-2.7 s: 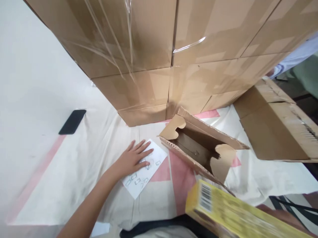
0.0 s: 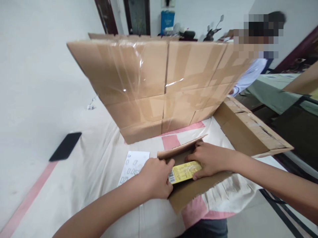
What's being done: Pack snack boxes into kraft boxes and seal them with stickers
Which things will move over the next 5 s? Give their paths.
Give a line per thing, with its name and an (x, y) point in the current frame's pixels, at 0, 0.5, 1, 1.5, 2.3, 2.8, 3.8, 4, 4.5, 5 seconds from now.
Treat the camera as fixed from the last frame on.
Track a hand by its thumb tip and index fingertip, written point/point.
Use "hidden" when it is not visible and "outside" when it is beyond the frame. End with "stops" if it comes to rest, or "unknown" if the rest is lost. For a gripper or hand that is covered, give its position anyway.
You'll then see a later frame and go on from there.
yellow snack box: (186, 172) (184, 175) (184, 184) (185, 183) (192, 178) (197, 173) hidden hidden hidden hidden
long kraft box: (189, 175) (182, 177) (184, 176) (185, 176) (182, 170) (194, 166) (182, 175) (183, 171) (180, 165) (166, 170)
white sticker sheet: (134, 168) (134, 168) (134, 168) (134, 168) (134, 168) (134, 168) (134, 168) (134, 168) (133, 178) (127, 184)
left hand: (167, 183)/(169, 171) (167, 189)/(174, 163) (168, 193)/(168, 190) (164, 188)/(164, 183) (157, 180)/(161, 179) unknown
right hand: (194, 180)/(193, 165) (199, 183)/(203, 169) (199, 188)/(202, 172) (198, 184)/(202, 171) (207, 177)/(213, 171) (238, 171)/(211, 167) (206, 158)/(203, 146) (207, 158)/(203, 146) (207, 157)/(205, 148) (200, 185)/(201, 188)

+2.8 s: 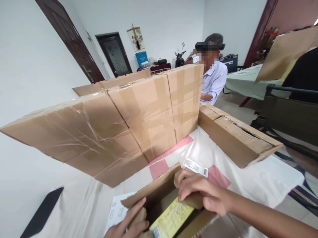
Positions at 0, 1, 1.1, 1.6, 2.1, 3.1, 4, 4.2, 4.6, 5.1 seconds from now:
yellow snack box: (172, 219) hidden hidden hidden hidden hidden (152, 208) stops
long kraft box: (168, 208) (167, 218) (167, 212) (160, 206) (139, 223) stops
white sticker sheet: (119, 211) (119, 211) (119, 211) outside outside outside stops
right hand: (205, 211)/(184, 206) (189, 187)/(184, 170) (188, 187)/(183, 171) (188, 185)/(181, 175) (182, 236)/outside (191, 172)/(204, 175) (211, 181)/(228, 189) (211, 180)/(229, 187) (213, 186)/(233, 197) (210, 185)/(226, 194)

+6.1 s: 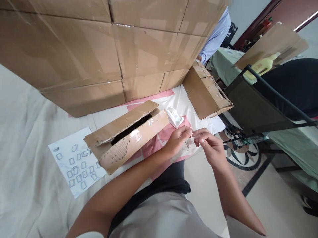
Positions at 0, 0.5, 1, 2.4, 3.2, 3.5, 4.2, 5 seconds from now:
long kraft box: (128, 136) (128, 136) (128, 136) (136, 132) (140, 128) (139, 129) stops
strip of clear tape: (192, 136) (183, 143) (101, 161) (136, 123) (135, 126) (133, 128) (131, 128) (129, 130)
left hand: (192, 128)/(193, 133) (183, 145)/(185, 145) (90, 158)/(89, 166) (128, 131)/(121, 131) (131, 131)/(124, 124) (130, 133)/(124, 124) (131, 133)/(122, 123) (126, 125)/(116, 121)
right hand: (199, 139)/(197, 144) (181, 146)/(183, 150) (167, 126)/(163, 125) (128, 121)/(130, 115) (128, 121)/(129, 113) (129, 120)/(129, 113) (129, 121)/(128, 112) (129, 122)/(129, 115)

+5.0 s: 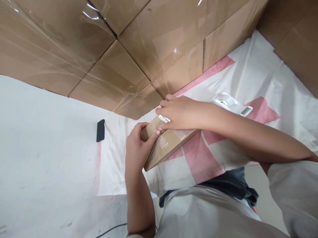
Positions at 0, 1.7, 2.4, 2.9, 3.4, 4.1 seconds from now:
long kraft box: (169, 137) (161, 125) (161, 125) (161, 125) (161, 125) (163, 124)
strip of clear tape: (160, 137) (152, 130) (152, 130) (152, 130) (152, 130) (149, 123)
left hand: (158, 131)/(151, 127) (141, 146)/(143, 147) (146, 146)/(145, 146) (145, 146)/(145, 145) (134, 151)/(130, 148) (157, 138)/(143, 132)

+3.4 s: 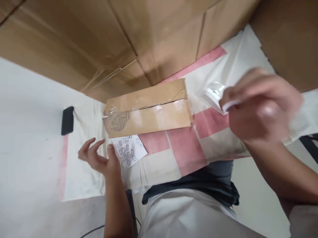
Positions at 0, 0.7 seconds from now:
strip of clear tape: (136, 118) (133, 109)
left hand: (112, 144)/(107, 141) (142, 129)/(125, 121)

